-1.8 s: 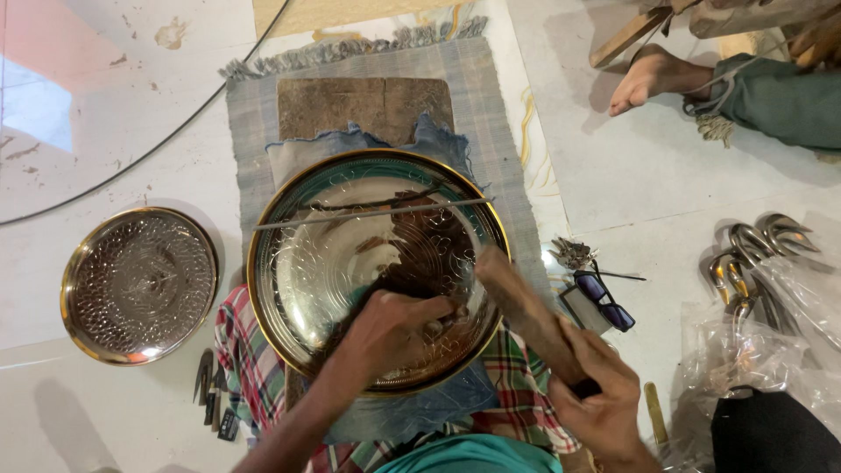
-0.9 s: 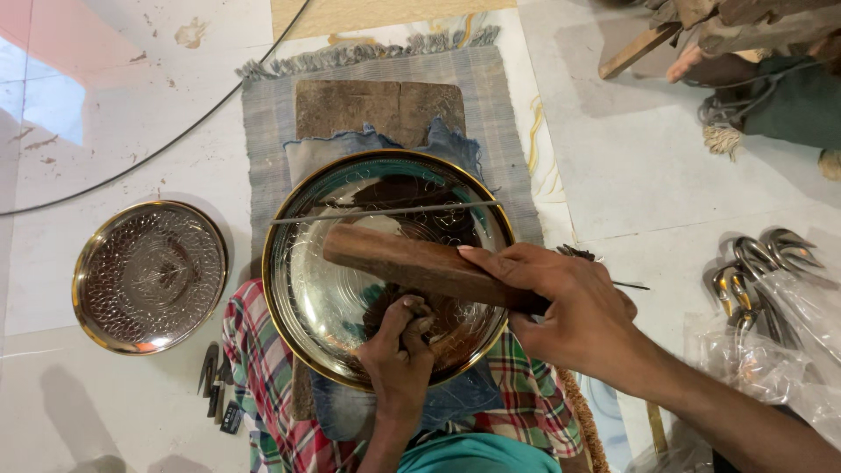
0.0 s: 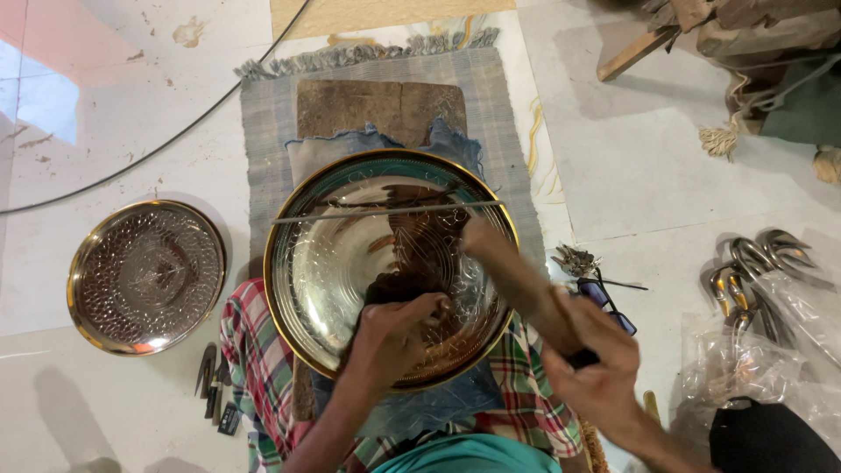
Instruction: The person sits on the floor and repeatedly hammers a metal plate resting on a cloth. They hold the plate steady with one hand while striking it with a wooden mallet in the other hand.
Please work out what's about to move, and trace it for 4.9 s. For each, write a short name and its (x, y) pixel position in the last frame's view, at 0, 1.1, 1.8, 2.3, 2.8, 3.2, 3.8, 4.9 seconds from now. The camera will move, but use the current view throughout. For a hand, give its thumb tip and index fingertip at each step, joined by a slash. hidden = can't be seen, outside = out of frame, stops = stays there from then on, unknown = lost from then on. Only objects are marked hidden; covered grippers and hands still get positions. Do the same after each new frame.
wooden mallet stick: (539, 302) (554, 338) (549, 351) (548, 366) (537, 341) (546, 295) (547, 270) (523, 343)
small metal chisel: (439, 310) (484, 279) (500, 302) (491, 315) (483, 299) (463, 272) (434, 268) (467, 294)
left hand: (411, 317)/(440, 299) (453, 276)/(497, 277) (476, 302)/(498, 305) (465, 303)/(493, 315) (448, 293)/(492, 294) (430, 282)/(465, 268) (426, 286)/(435, 255) (442, 289)/(483, 292)
right hand: (548, 334)/(558, 269) (532, 392)/(567, 339) (525, 391)/(551, 349) (508, 385)/(542, 363) (523, 389)/(559, 344) (563, 361)/(570, 293) (581, 311)/(527, 240) (533, 403)/(551, 346)

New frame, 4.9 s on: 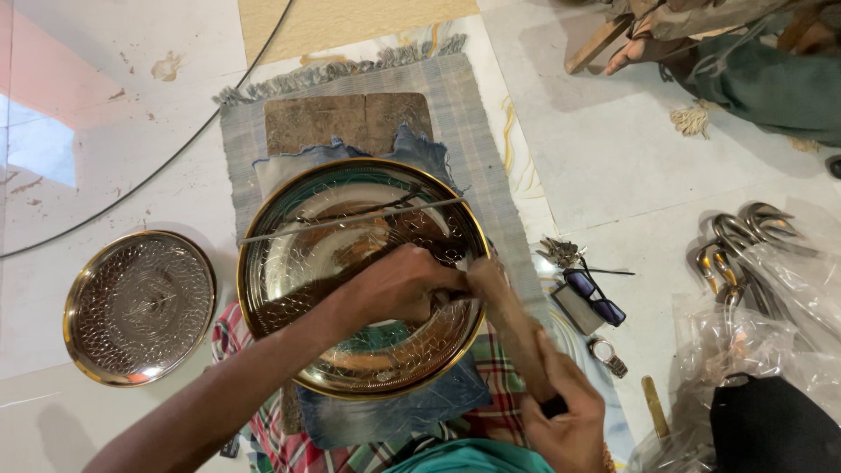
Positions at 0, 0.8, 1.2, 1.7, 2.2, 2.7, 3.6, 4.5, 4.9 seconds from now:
wooden mallet stick: (518, 339) (540, 345) (515, 270) (527, 273) (528, 291) (543, 351) (532, 296) (524, 276) (530, 322)
small metal chisel: (457, 296) (453, 293) (431, 280) (419, 289) (435, 284) (452, 302) (431, 289) (436, 283) (443, 292)
left hand: (432, 292)/(472, 292) (420, 293)/(464, 284) (406, 302)/(429, 271) (411, 285)/(423, 273) (412, 292)/(443, 281) (425, 295)/(470, 292) (407, 303)/(435, 284) (411, 302)/(438, 281) (444, 315)/(452, 287)
right hand: (533, 398)/(545, 339) (540, 398)/(560, 345) (549, 324)/(534, 251) (568, 313)/(521, 241) (556, 339)/(543, 277) (548, 405)/(553, 368) (569, 349)/(552, 286) (548, 331)/(541, 255) (560, 378)/(561, 312)

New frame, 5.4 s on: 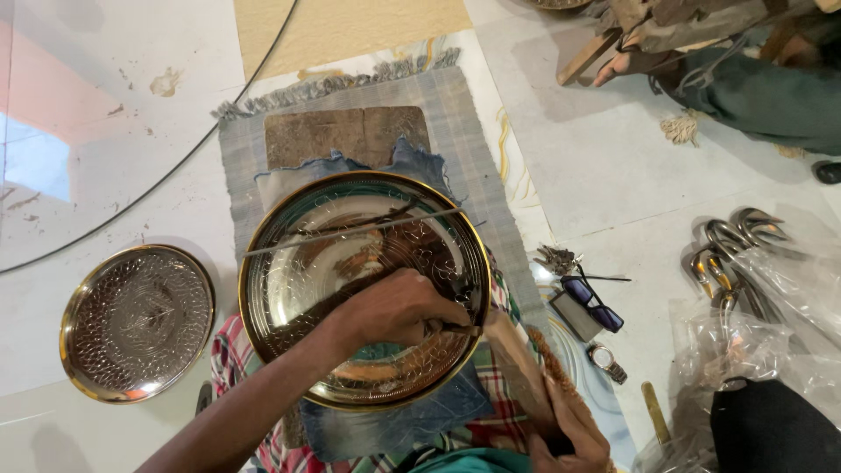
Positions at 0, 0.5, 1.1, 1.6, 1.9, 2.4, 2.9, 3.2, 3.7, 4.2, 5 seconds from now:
wooden mallet stick: (523, 381) (526, 356) (531, 304) (500, 295) (499, 273) (532, 319) (526, 398) (530, 362) (519, 300) (508, 291) (511, 292)
small metal chisel: (460, 328) (457, 318) (415, 318) (415, 310) (416, 309) (440, 315) (463, 342) (450, 319) (418, 320) stops
left hand: (421, 322)/(466, 325) (425, 323)/(466, 321) (401, 326)/(418, 300) (403, 320)/(415, 299) (408, 315)/(422, 302) (434, 328)/(446, 307) (431, 329)/(470, 340) (441, 325)/(462, 319) (408, 335)/(416, 312) (410, 329)/(418, 313) (412, 332)/(428, 309)
right hand: (541, 431)/(554, 377) (543, 405)/(550, 351) (572, 346)/(510, 281) (536, 333)/(489, 261) (544, 316)/(505, 239) (553, 370)/(545, 297) (540, 442)/(556, 399) (555, 420)/(556, 362) (560, 343)/(503, 272) (545, 329)/(481, 267) (547, 320)/(476, 266)

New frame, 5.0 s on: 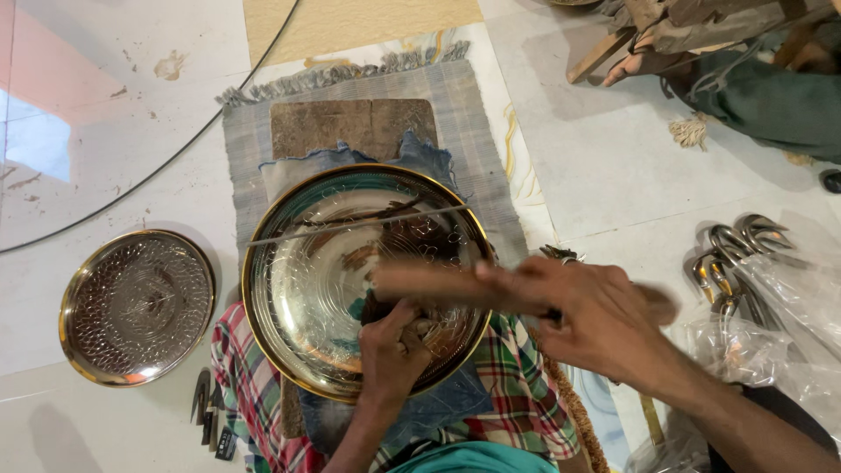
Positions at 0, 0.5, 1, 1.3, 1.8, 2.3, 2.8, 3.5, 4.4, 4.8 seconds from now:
wooden mallet stick: (513, 290) (580, 349) (528, 401) (530, 399) (500, 318) (507, 279) (498, 285) (499, 276) (532, 423) (548, 381)
small metal chisel: (420, 315) (449, 325) (468, 344) (458, 301) (425, 315) (428, 314) (419, 317) (427, 320) (472, 359) (449, 328)
left hand: (412, 327)/(428, 303) (427, 327)/(462, 315) (441, 334)/(486, 349) (446, 295)/(472, 296) (411, 326)/(430, 302) (410, 335)/(424, 301) (412, 337)/(417, 307) (416, 336)/(428, 308) (436, 349)/(483, 359) (424, 343)/(457, 314)
right hand: (548, 319)/(479, 263) (565, 378)/(597, 329) (535, 443)/(555, 393) (534, 429)/(546, 380) (514, 368)/(520, 308) (557, 320)/(498, 262) (532, 324)/(471, 250) (539, 318)/(484, 246) (537, 457)/(559, 411) (539, 422)/(568, 372)

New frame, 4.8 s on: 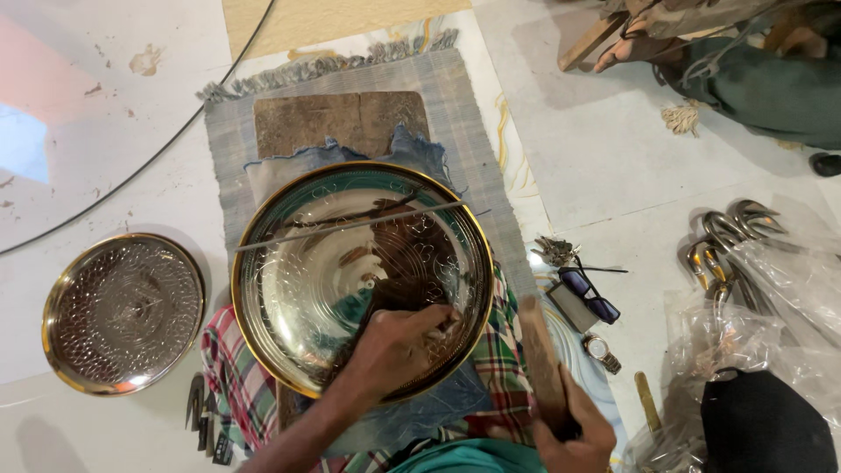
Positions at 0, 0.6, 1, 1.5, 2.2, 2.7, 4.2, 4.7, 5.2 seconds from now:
wooden mallet stick: (545, 372) (500, 288) (511, 288) (492, 280) (506, 294) (596, 419) (501, 301) (539, 332) (489, 341)
small metal chisel: (445, 323) (429, 318) (423, 338) (426, 343) (441, 317) (473, 350) (263, 250) (396, 332) (405, 345)
left hand: (421, 340)/(453, 309) (411, 329)/(434, 300) (421, 337)/(421, 322) (416, 332)/(420, 323) (428, 340)/(453, 309) (435, 338)/(482, 345) (281, 227)/(279, 214) (393, 350)/(402, 319) (384, 379)/(406, 336)
right hand: (537, 413)/(565, 362) (540, 327)/(500, 265) (538, 313)/(462, 249) (511, 310)/(421, 260) (557, 340)/(513, 273) (570, 445)/(578, 399) (485, 336)/(496, 318) (522, 378)/(527, 354) (523, 389)/(507, 325)

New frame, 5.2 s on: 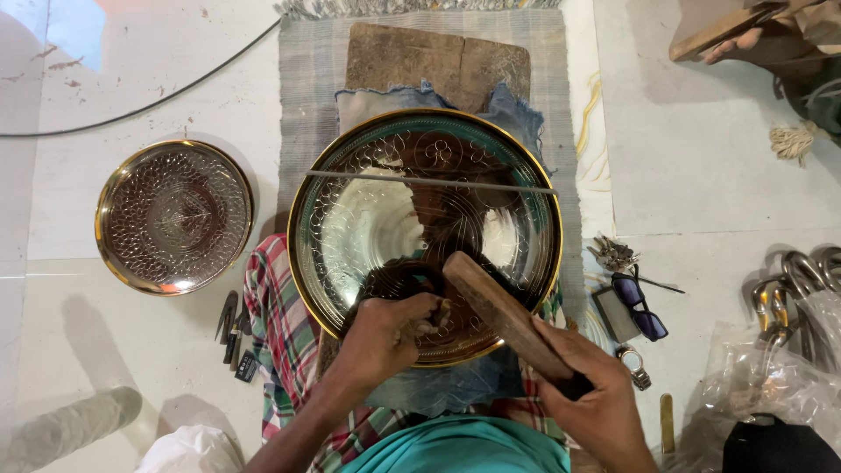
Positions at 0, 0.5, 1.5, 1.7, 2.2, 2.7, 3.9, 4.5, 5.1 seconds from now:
wooden mallet stick: (520, 328) (536, 306) (510, 290) (511, 292) (505, 298) (545, 356) (514, 321) (529, 286) (516, 282)
small metal chisel: (436, 313) (427, 316) (411, 340) (410, 343) (423, 322) (450, 326) (414, 321) (417, 336) (414, 351)
left hand: (409, 340)/(439, 304) (408, 346)/(424, 306) (398, 333)/(408, 318) (401, 336)/(411, 326) (406, 349)/(423, 313) (417, 344)/(451, 326) (402, 343)/(409, 305) (416, 353)/(410, 326) (417, 357)/(414, 331)
right hand: (544, 383)/(544, 317) (571, 349)/(531, 274) (529, 327)/(452, 266) (524, 322)/(449, 261) (554, 341)/(491, 271) (564, 423)/(551, 353) (538, 361)/(518, 293) (564, 320)/(473, 268) (503, 311)/(434, 267)

